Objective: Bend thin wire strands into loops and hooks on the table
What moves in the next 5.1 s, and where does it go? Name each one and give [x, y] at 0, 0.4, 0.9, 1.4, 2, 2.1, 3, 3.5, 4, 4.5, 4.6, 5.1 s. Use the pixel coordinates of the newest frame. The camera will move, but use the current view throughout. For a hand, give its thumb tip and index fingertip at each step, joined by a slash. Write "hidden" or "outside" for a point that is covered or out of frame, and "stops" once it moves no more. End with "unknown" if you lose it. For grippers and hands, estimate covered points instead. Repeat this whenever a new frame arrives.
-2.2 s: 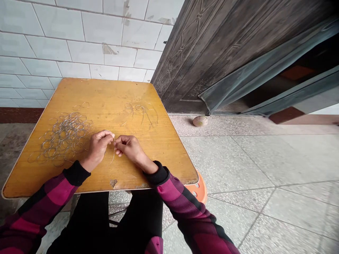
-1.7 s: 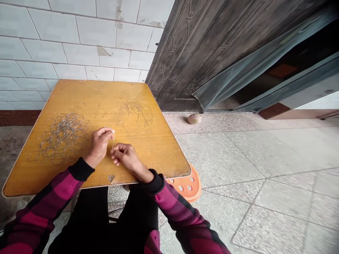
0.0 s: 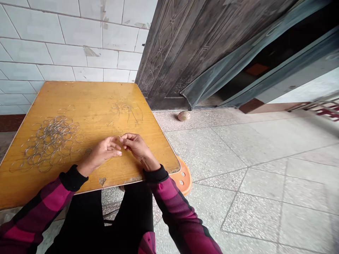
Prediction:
thin silver wire strand: [120, 143] [119, 143] [118, 146] [118, 143] [119, 143] [118, 143] [129, 138] [123, 139] [127, 140] [133, 132] [132, 132] [128, 131]
left hand: [121, 152]/[119, 141] [121, 150]/[119, 151] [121, 147]/[120, 150] [118, 144]/[119, 151] [121, 148]/[119, 155] [122, 149]/[120, 155] [120, 158]/[121, 159] [118, 151]/[122, 147] [122, 158]/[123, 159] [125, 164]/[122, 169] [124, 163]/[122, 168] [122, 159]/[121, 163]
right hand: [119, 139]/[121, 142] [119, 145]/[117, 142] [119, 141]/[120, 145] [119, 142]/[118, 143] [122, 141]/[122, 145] [122, 141]/[123, 144] [132, 132]/[132, 135] [125, 133]/[125, 137] [129, 131]/[130, 135] [130, 126]/[134, 130] [131, 126]/[134, 129] [122, 142]/[121, 128]

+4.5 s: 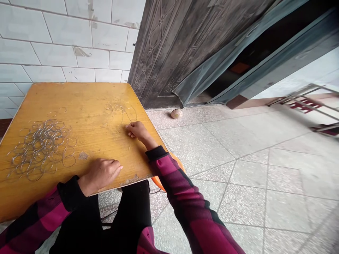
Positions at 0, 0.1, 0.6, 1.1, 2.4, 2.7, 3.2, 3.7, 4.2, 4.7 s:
thin silver wire strand: hidden hidden hidden hidden hidden hidden [68, 156] [84, 146] [98, 139] [97, 143]
left hand: [121, 166]/[118, 172] [120, 166]/[117, 170] [117, 162]/[117, 165] [117, 161]/[116, 165] [52, 159]/[56, 157] [58, 162]/[63, 157] [67, 161]/[65, 153] [61, 156]/[60, 150] [94, 141]/[97, 144] [97, 146]/[97, 148]
right hand: [124, 127]/[128, 130] [125, 127]/[128, 130] [117, 143]/[115, 129] [117, 138]/[121, 125] [102, 157]/[98, 155] [71, 156]/[72, 157] [71, 159]/[77, 159] [89, 144]/[93, 141] [102, 134]/[101, 132] [100, 136]/[98, 135]

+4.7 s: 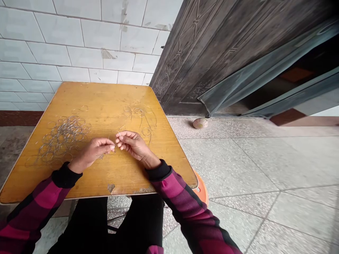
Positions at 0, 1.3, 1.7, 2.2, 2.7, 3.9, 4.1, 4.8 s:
thin silver wire strand: [115, 144] [119, 153] [112, 138] [114, 140] [114, 145] [112, 146] [112, 147] [98, 144]
left hand: [115, 147]/[114, 150] [118, 154]/[114, 158] [111, 141]/[109, 144] [114, 145]/[114, 148] [115, 149]/[112, 154] [111, 148]/[112, 150] [112, 151]/[111, 154] [98, 133]/[94, 134]
right hand: [120, 138]/[117, 136] [113, 145]/[111, 144] [118, 136]/[117, 135] [117, 138]/[115, 140] [115, 146]/[112, 144] [114, 147]/[112, 149] [113, 150]/[113, 152] [106, 164]/[99, 163]

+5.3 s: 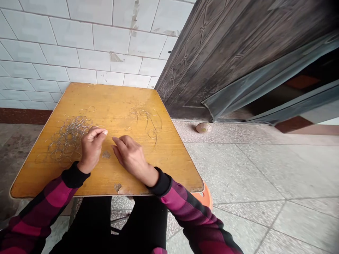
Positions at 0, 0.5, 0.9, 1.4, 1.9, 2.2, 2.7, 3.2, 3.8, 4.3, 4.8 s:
thin silver wire strand: [108, 135] [108, 139] [110, 143] [109, 143] [108, 135] [118, 143] [127, 141] [126, 143] [127, 144] [135, 140] [137, 143]
left hand: [106, 131]/[107, 133] [108, 134]/[110, 137] [110, 135]/[111, 139] [111, 136]/[111, 139] [110, 133]/[109, 135] [120, 143]/[119, 143] [127, 149]/[129, 148] [127, 149]/[126, 153] [129, 152]/[128, 156] [128, 161]/[128, 163] [128, 166]/[125, 173]
right hand: [116, 145]/[114, 141] [108, 141]/[107, 148] [104, 148]/[105, 154] [103, 158]/[105, 160] [98, 174]/[102, 172] [125, 154]/[126, 152] [129, 137]/[129, 139] [126, 146]/[129, 142] [129, 147]/[130, 141] [137, 137]/[141, 134] [139, 138]/[141, 135]

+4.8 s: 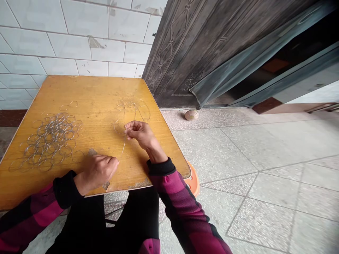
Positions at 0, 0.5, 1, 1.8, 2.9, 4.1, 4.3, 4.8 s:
thin silver wire strand: [123, 138] [123, 138] [115, 146] [115, 147] [128, 137] [131, 133] [133, 136] [134, 138]
left hand: [114, 162]/[113, 169] [118, 173]/[114, 178] [105, 137]/[105, 143] [105, 136]/[104, 141] [118, 162]/[119, 162] [118, 147]/[124, 136] [131, 140]/[136, 130] [133, 139]/[135, 129]
right hand: [123, 132]/[127, 128] [124, 133]/[125, 128] [114, 141]/[116, 135] [115, 139]/[113, 139] [128, 131]/[130, 136] [121, 164]/[119, 148] [119, 170]/[120, 148] [124, 174]/[123, 152]

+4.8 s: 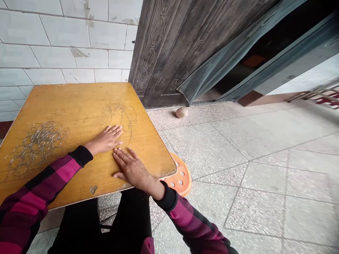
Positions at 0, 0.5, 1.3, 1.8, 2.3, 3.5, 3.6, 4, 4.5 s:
thin silver wire strand: [119, 140] [110, 128] stops
thin silver wire strand: hidden hidden [65, 164] [70, 149] [84, 138] [93, 144] [95, 142] [93, 144] [87, 143]
left hand: [121, 142]/[124, 132] [93, 132]/[94, 120] [61, 169]/[64, 173] [66, 151]/[67, 154] [77, 135]/[76, 134] [76, 145]/[75, 149] [72, 145]/[72, 145] [85, 149]/[92, 145] [86, 142]/[89, 143]
right hand: [112, 176]/[112, 155] [121, 169]/[115, 154] [115, 129]/[111, 128] [90, 143]/[86, 141] [88, 144]/[88, 142] [95, 144]/[94, 145] [96, 142]/[95, 144] [94, 145]/[95, 146] [93, 137]/[95, 139]

